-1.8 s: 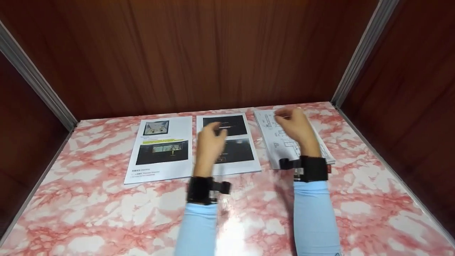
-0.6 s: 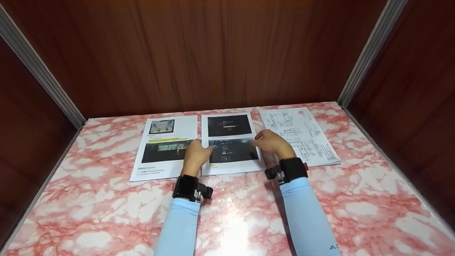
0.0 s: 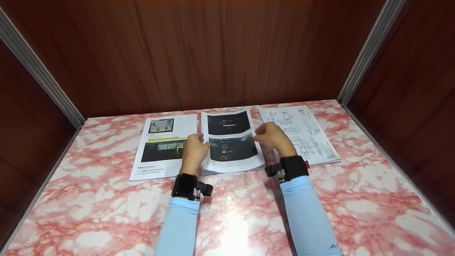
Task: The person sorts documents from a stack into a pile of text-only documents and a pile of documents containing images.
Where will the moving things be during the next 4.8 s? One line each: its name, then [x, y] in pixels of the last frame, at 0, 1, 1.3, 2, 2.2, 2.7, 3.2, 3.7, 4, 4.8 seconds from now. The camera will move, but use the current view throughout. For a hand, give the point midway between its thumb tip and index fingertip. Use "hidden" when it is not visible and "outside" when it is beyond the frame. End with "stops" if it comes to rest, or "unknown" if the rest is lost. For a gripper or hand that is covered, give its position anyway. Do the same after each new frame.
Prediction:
sheet with two dark screenshots: [231, 141] [231, 140] [231, 139] [221, 127] [213, 126] [185, 121] [161, 129] [166, 139] [166, 141] [167, 144]
left hand: [209, 136] [211, 143] [211, 141] [197, 134] [190, 132] [158, 128] [133, 138] [137, 145] [137, 146] [139, 150]
right hand: [258, 133] [260, 141] [259, 141] [251, 130] [243, 130] [217, 130] [194, 141] [196, 148] [196, 150] [198, 152]

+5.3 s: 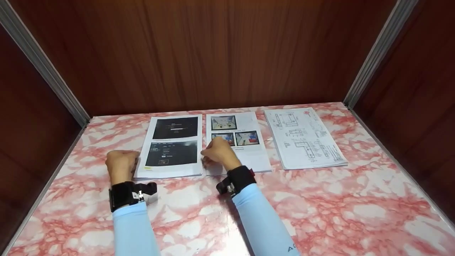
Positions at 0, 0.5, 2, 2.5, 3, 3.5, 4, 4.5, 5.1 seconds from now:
sheet with three color photos: [236, 142] [236, 142] [236, 142] [236, 140] [236, 140] [236, 140] [236, 139] [232, 142] [212, 133]
left hand: [140, 151] [145, 136] [212, 145] [214, 144] [216, 145] [214, 143] [212, 138] [208, 139] [185, 130]
right hand: [207, 151] [219, 140] [267, 146] [266, 147] [264, 141] [267, 140] [267, 139] [263, 140] [243, 134]

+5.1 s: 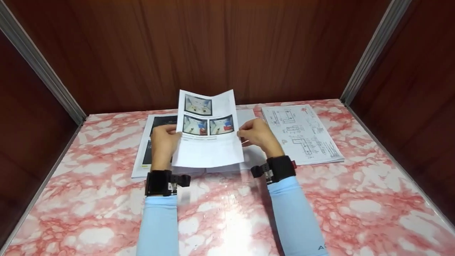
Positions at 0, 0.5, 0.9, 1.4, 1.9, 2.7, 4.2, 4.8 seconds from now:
sheet with three color photos: [208, 130] [171, 129] [167, 139] [170, 143] stops
left hand: [183, 127] [144, 123] [139, 136] [142, 140] [142, 141] [142, 143] [160, 125] [202, 131]
right hand: [240, 131] [203, 132] [198, 139] [199, 142] [202, 142] [202, 144] [222, 130] [268, 129]

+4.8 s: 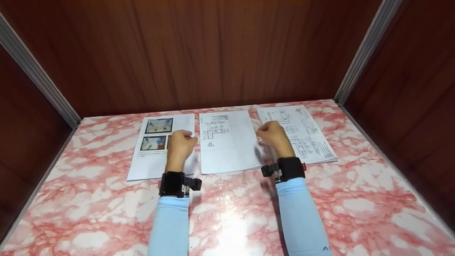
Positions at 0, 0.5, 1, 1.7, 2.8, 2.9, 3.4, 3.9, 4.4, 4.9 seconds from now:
bundle of technical drawing sheets: [229, 140] [229, 140] [229, 140] [229, 140] [227, 129] [228, 131] [228, 132] [228, 129] [227, 116] [228, 116]
left hand: [197, 133] [205, 140] [207, 140] [209, 140] [208, 137] [208, 137] [209, 136] [209, 134] stops

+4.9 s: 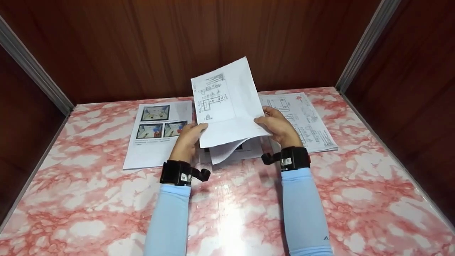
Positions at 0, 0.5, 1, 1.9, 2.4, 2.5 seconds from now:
bundle of technical drawing sheets: [227, 104] [229, 117] [230, 118] [233, 119] [239, 110] [245, 106]
left hand: [211, 122] [210, 121] [208, 118] [210, 118] [216, 110] [220, 109]
right hand: [258, 114] [259, 115] [259, 118] [261, 116] [271, 106] [276, 104]

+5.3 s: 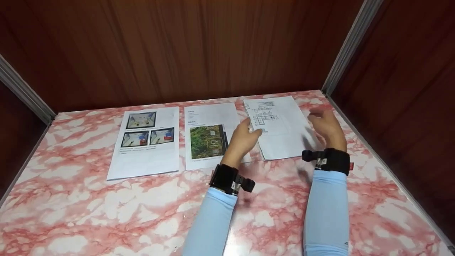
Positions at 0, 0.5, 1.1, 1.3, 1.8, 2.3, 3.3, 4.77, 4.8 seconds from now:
sheet with green picture: [212, 134] [212, 134] [212, 134] [212, 134] [214, 135] [215, 134] [218, 133] [158, 113] [153, 113]
left hand: [257, 121] [226, 108] [192, 130] [196, 135] [204, 137] [201, 136] [198, 135] [130, 124] [127, 125]
right hand: [312, 110] [288, 97] [241, 121] [239, 131] [242, 138] [248, 134] [251, 131] [196, 120] [193, 121]

